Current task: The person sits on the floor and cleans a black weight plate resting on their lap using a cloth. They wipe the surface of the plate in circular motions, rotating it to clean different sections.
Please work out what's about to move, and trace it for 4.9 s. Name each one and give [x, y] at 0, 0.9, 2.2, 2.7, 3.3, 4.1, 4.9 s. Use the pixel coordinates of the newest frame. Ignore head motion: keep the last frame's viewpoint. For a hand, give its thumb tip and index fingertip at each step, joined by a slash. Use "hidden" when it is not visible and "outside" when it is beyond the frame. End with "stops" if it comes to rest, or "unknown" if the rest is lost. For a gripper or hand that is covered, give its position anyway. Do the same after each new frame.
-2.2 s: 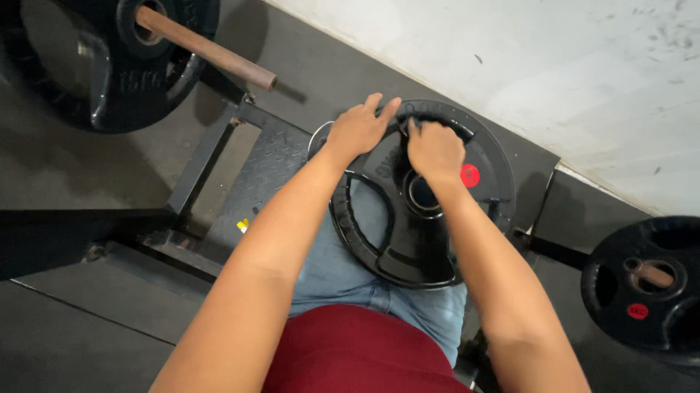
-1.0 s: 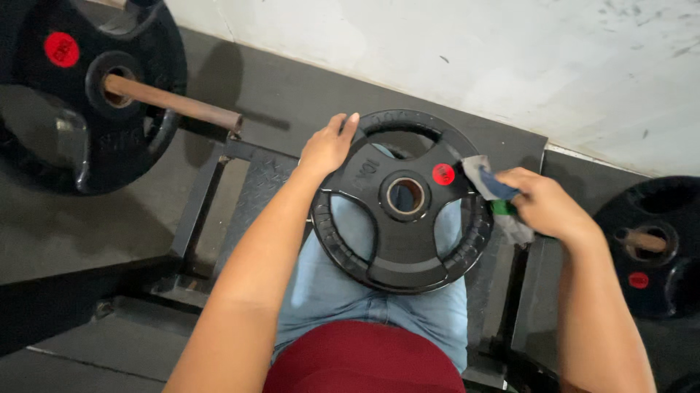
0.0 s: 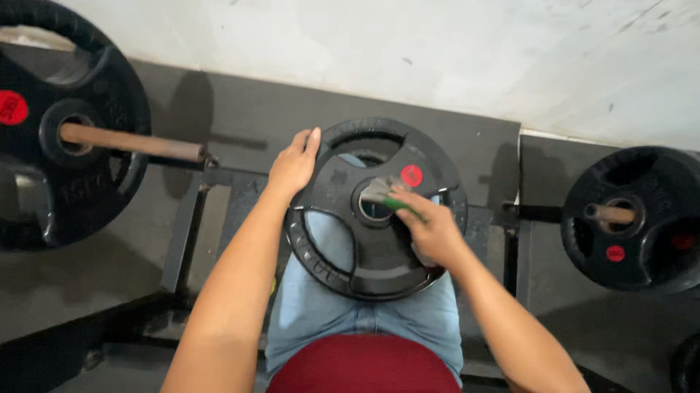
grey, green and blue cloth: [396, 203] [469, 221] [425, 253] [321, 205] [341, 231] [414, 142] [405, 103]
right hand: [400, 204]/[394, 186] [479, 217]/[479, 200] [438, 262]/[427, 258] [316, 239]/[316, 232] [350, 233]/[332, 215] [411, 162]/[411, 133] [414, 130]/[399, 107]

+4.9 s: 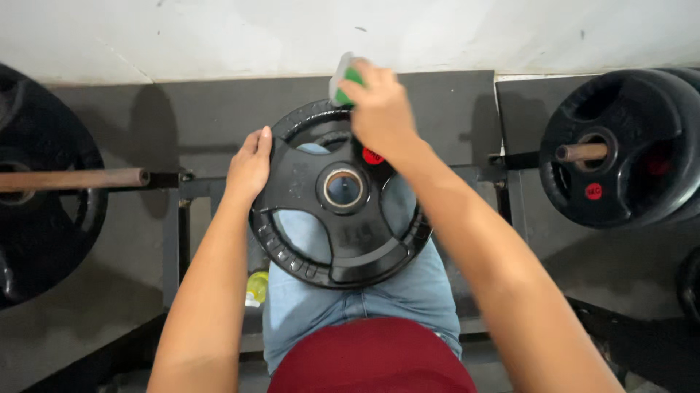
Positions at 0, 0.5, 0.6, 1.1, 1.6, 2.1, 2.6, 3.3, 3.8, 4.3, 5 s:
black 10 kg weight plate: [342, 190] [333, 189] [342, 188] [336, 194] [336, 194] [336, 194] [336, 194] [336, 194] [337, 193] [331, 197] [323, 199]
grey, green and blue cloth: [348, 82] [426, 187] [446, 207] [255, 133] [253, 229] [355, 219] [360, 216] [348, 188] [309, 106] [307, 250] [296, 292]
left hand: [266, 130]/[266, 134] [249, 184]/[240, 172] [243, 213]/[242, 200] [214, 262]/[224, 256] [204, 240]/[214, 201] [322, 234]/[313, 221] [358, 242]/[359, 215] [313, 221]/[310, 207] [219, 198]/[235, 182] [168, 209]/[218, 188] [200, 145]/[220, 125]
right hand: [365, 109]/[342, 88] [439, 170]/[439, 174] [450, 191]/[451, 191] [264, 126]/[274, 126] [240, 224]/[260, 213] [368, 206]/[377, 171] [406, 195]/[405, 182] [360, 202]/[357, 178] [299, 128]/[297, 111] [329, 245]/[305, 244] [313, 304]/[285, 310]

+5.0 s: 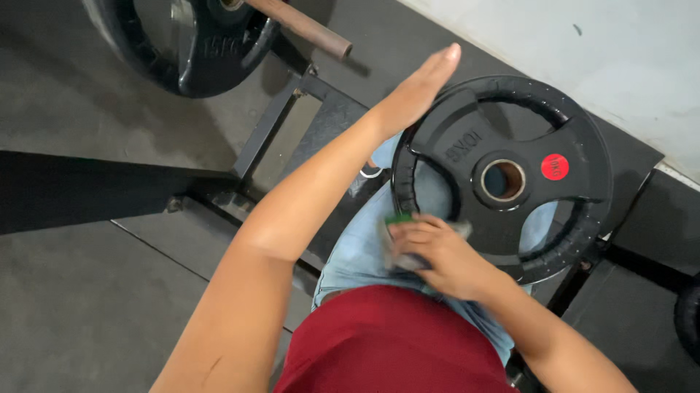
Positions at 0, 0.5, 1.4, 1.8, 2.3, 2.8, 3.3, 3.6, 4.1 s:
grey, green and blue cloth: [413, 242] [403, 208] [466, 262] [599, 210] [550, 266] [595, 212] [588, 244] [604, 244] [510, 84]
left hand: [452, 56]/[454, 47] [463, 58]/[460, 65] [477, 72]/[455, 74] [477, 69]/[459, 74] [479, 78]/[456, 97] [481, 72]/[457, 89] [483, 76]/[460, 90] [487, 71]/[458, 85] [387, 144]/[401, 151]
right hand: [421, 263]/[395, 251] [410, 237]/[383, 210] [473, 295]/[460, 251] [605, 238]/[622, 201] [545, 298]/[563, 257] [603, 215]/[623, 211] [569, 248]/[589, 243] [612, 254]/[616, 245] [499, 106]/[497, 83]

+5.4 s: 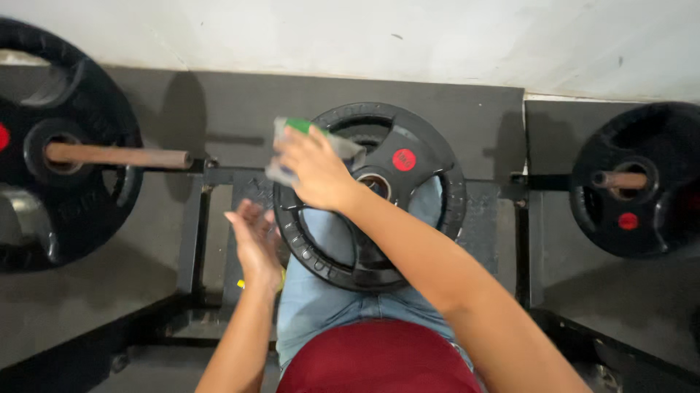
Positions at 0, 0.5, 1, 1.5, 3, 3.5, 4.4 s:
grey, green and blue cloth: [301, 151] [393, 179] [373, 272] [318, 261] [268, 201] [460, 154] [474, 134]
left hand: [227, 216]/[248, 199] [300, 121]/[300, 126] [286, 123]/[301, 137] [294, 125]/[300, 135] [166, 170]/[204, 153] [294, 137]/[291, 151] [279, 140]/[299, 158]
right hand: [293, 181]/[281, 158] [422, 196]/[411, 178] [393, 297]/[353, 267] [304, 286]/[284, 278] [283, 183]/[271, 177] [459, 154]/[466, 144] [477, 127]/[482, 124]

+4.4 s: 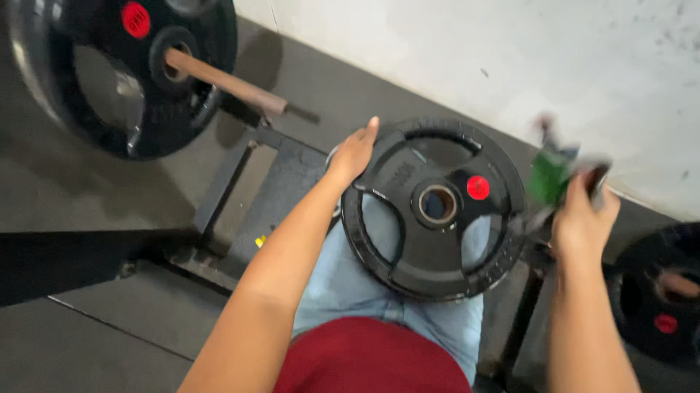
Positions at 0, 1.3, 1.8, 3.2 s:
black 10 kg weight plate: [435, 206] [430, 200] [432, 201] [510, 156]
grey, green and blue cloth: [556, 180] [418, 264] [526, 228] [566, 216]
left hand: [374, 118]/[377, 142] [361, 134]/[363, 142] [358, 136]/[373, 166] [413, 54]/[420, 75]
right hand: [563, 175]/[566, 174] [427, 294]/[403, 256] [518, 201]/[515, 200] [553, 204]/[566, 191]

